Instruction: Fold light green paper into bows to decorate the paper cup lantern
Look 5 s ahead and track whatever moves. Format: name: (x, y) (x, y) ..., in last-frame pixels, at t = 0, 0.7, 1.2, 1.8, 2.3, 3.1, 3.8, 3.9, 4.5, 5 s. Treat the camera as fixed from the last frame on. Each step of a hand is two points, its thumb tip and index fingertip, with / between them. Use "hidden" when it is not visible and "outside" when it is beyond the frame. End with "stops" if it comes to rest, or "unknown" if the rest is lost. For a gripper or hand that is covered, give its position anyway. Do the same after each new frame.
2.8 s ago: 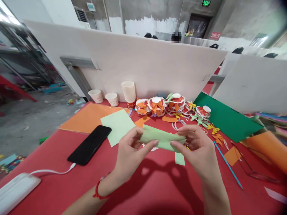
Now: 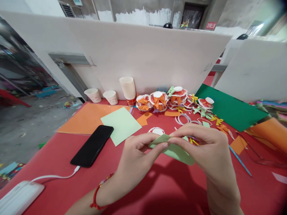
light green paper square: (174, 149) (163, 146) (156, 145) (159, 147) (161, 143) (161, 147) (154, 141) (156, 141) (173, 126) (154, 132)
left hand: (168, 144)/(172, 148) (155, 127)/(151, 135) (145, 136)/(153, 130) (160, 133)/(158, 144) (157, 130)/(158, 139) (159, 135)/(160, 142) (147, 128)/(146, 134) (150, 129)/(149, 135) (147, 127)/(146, 135) (151, 122)/(138, 140)
right hand: (169, 136)/(169, 141) (170, 131)/(172, 139) (163, 138)/(171, 148) (172, 128)/(176, 133) (171, 130)/(171, 133) (164, 137)/(163, 142) (172, 131)/(171, 127) (168, 134)/(172, 138) (187, 119)/(191, 124) (164, 152)/(171, 153)

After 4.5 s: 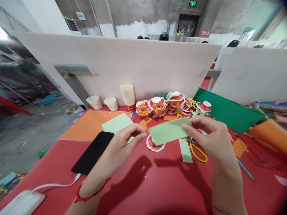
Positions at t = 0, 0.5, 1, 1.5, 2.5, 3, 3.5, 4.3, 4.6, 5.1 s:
light green paper square: (170, 131) (152, 137) (155, 146) (153, 148) (158, 149) (157, 145) (169, 136) (166, 133) (163, 131) (159, 130)
left hand: (145, 133)/(145, 140) (148, 128)/(137, 145) (152, 136)/(151, 149) (148, 131)/(150, 136) (154, 140)/(157, 149) (152, 135)/(152, 141) (159, 140)/(157, 131) (173, 141)/(173, 128) (156, 128)/(160, 121) (156, 124)/(157, 126)
right hand: (182, 124)/(185, 129) (160, 156)/(166, 156) (161, 136)/(166, 144) (164, 135)/(169, 142) (163, 141)/(161, 146) (169, 133)/(170, 139) (179, 127)/(185, 135) (170, 131)/(176, 139) (174, 125)/(183, 135) (173, 136)/(158, 128)

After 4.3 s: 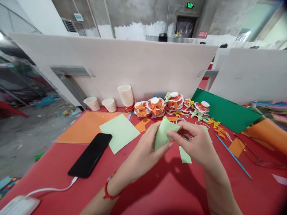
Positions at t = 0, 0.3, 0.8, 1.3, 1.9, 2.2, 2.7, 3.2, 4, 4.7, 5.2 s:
light green paper square: (164, 134) (160, 132) (157, 131) (159, 125) (162, 137) (155, 125) (164, 138) (170, 148) (163, 148) (156, 141) (156, 144)
left hand: (171, 142)/(171, 128) (153, 129)/(158, 122) (153, 126)/(154, 127) (145, 123)/(152, 124) (177, 182)/(161, 122) (156, 128)/(153, 127) (164, 137)/(162, 138) (164, 138)/(162, 144) (159, 133)/(156, 140) (148, 128)/(147, 133) (146, 130)/(147, 135)
right hand: (168, 132)/(174, 140) (172, 125)/(181, 136) (171, 137)/(156, 129) (171, 133)/(167, 134) (167, 130)/(166, 131) (165, 130)/(168, 129) (162, 134)/(163, 134) (169, 129)/(168, 134) (166, 130)/(166, 139) (156, 140)/(157, 142) (156, 141)/(160, 148)

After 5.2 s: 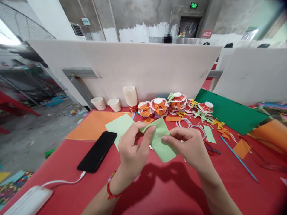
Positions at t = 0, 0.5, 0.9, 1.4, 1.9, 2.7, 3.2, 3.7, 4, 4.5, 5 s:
light green paper square: (161, 140) (158, 133) (162, 133) (164, 131) (163, 129) (161, 136) (159, 141) stops
left hand: (151, 127)/(152, 131) (149, 123)/(150, 131) (154, 122)/(156, 126) (162, 126)/(156, 136) (161, 125)/(157, 134) (159, 126)/(157, 134) (157, 122)/(157, 128) (155, 122)/(156, 127) (156, 121)/(157, 126) (159, 124)/(157, 132) (155, 122)/(156, 129)
right hand: (161, 137)/(164, 144) (159, 131)/(169, 143) (160, 134)/(167, 141) (162, 133)/(169, 140) (164, 129)/(168, 134) (168, 125)/(171, 129) (164, 129)/(167, 133) (165, 129)/(167, 135) (165, 127)/(168, 133) (167, 125)/(170, 132) (166, 129)/(170, 135)

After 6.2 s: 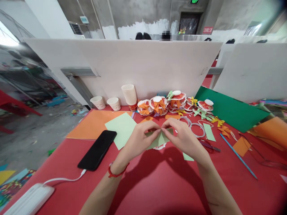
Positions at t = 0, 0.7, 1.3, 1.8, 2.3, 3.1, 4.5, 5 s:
light green paper square: (159, 140) (158, 141) (163, 134) (151, 120) (156, 129) (161, 124) (160, 130) (163, 128)
left hand: (160, 129)/(162, 135) (157, 129)/(157, 136) (147, 129)/(147, 133) (154, 119)/(158, 129) (158, 126)/(158, 132) (152, 118)/(151, 116) (149, 128)/(151, 121) (154, 133)/(145, 136)
right hand: (162, 129)/(162, 133) (164, 127)/(165, 131) (176, 121)/(176, 126) (164, 131)/(163, 134) (162, 127)/(164, 130) (166, 126)/(168, 132) (170, 135)/(165, 134) (165, 136)/(168, 134)

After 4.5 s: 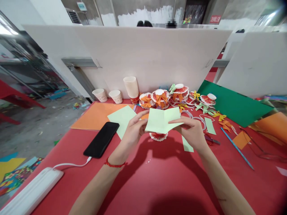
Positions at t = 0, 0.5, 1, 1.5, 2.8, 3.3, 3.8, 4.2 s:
light green paper square: (163, 120) (166, 118) (166, 123) (166, 126) (164, 135) (163, 140) (158, 133) (165, 138)
left hand: (152, 118)/(154, 111) (157, 123)/(149, 126) (164, 127)/(161, 129) (164, 130)/(156, 126) (161, 125)/(155, 137) (163, 128)/(164, 134) (156, 121)/(156, 127) (163, 132)/(161, 138)
right hand: (173, 125)/(168, 124) (168, 126)/(170, 124) (163, 129)/(172, 113) (174, 119)/(170, 129) (164, 131)/(167, 135) (166, 131)/(166, 133) (166, 126)/(166, 128) (167, 129)/(165, 133)

